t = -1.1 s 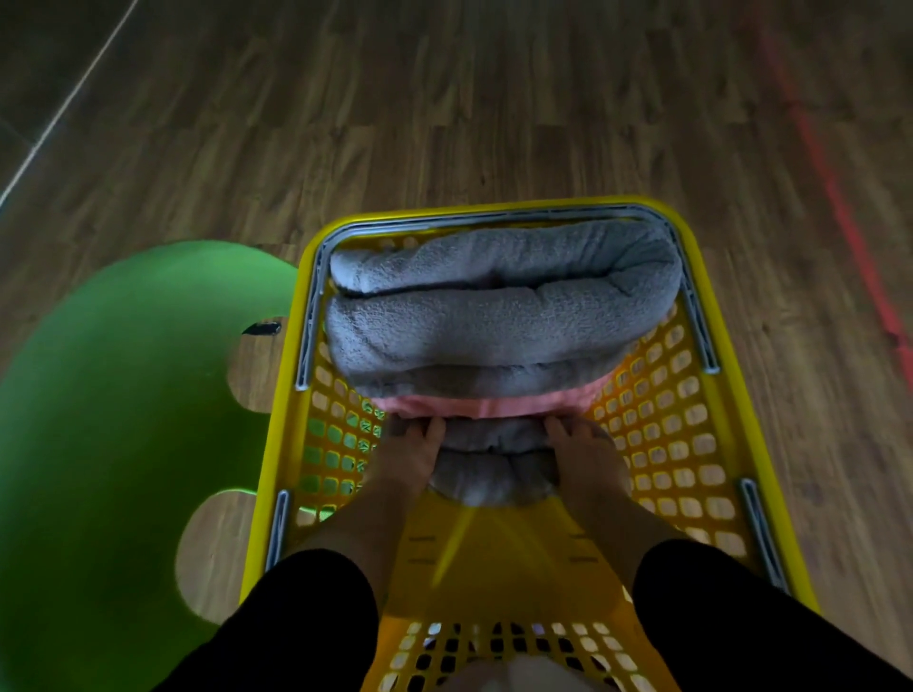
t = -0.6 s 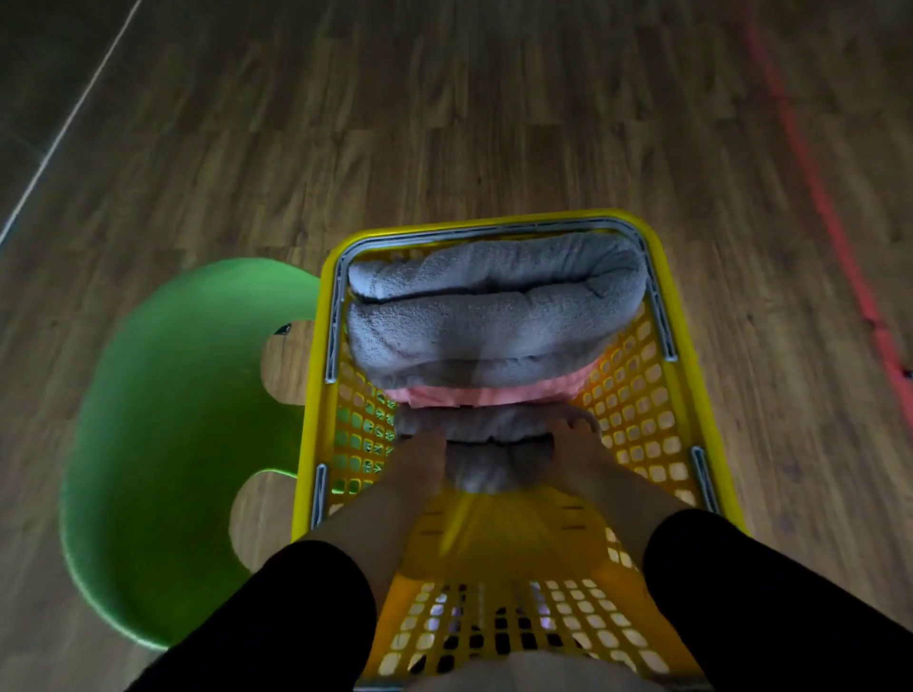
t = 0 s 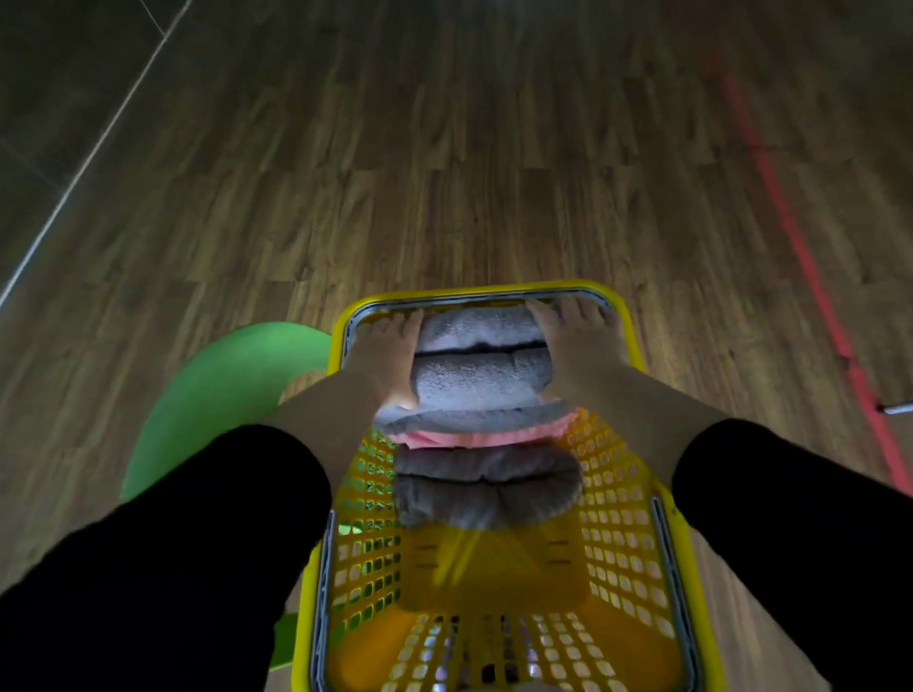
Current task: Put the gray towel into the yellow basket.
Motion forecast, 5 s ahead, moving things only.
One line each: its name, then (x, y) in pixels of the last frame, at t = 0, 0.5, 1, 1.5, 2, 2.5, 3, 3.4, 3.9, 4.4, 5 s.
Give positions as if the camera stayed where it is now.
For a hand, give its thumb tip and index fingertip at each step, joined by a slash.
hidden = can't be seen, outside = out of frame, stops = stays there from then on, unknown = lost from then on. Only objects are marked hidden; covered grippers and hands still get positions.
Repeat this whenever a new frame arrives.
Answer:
folded gray towel: (482, 358) (484, 382) (491, 540) (487, 576) (486, 568) (495, 569) stops
folded gray towel: (478, 419) (478, 419) (478, 419) (478, 419) (478, 419) (478, 419) (480, 382) (484, 381) (482, 482) (483, 483) (477, 499)
left hand: (415, 405)/(416, 308) (415, 425)/(412, 349) (427, 582)/(428, 505) (415, 605)/(443, 536) (427, 545)/(427, 525) (449, 550)/(445, 492) (420, 424)/(435, 336) (427, 418)/(428, 352) (429, 512)/(428, 434) (425, 487)/(431, 442) (421, 506)/(426, 442)
right hand: (539, 392)/(536, 295) (544, 420)/(551, 333) (551, 592)/(549, 508) (556, 611)/(535, 539) (534, 578)/(546, 524) (515, 534)/(524, 512) (545, 423)/(533, 332) (548, 413)/(540, 340) (552, 506)/(540, 423) (544, 502)/(536, 436) (545, 499)/(540, 440)

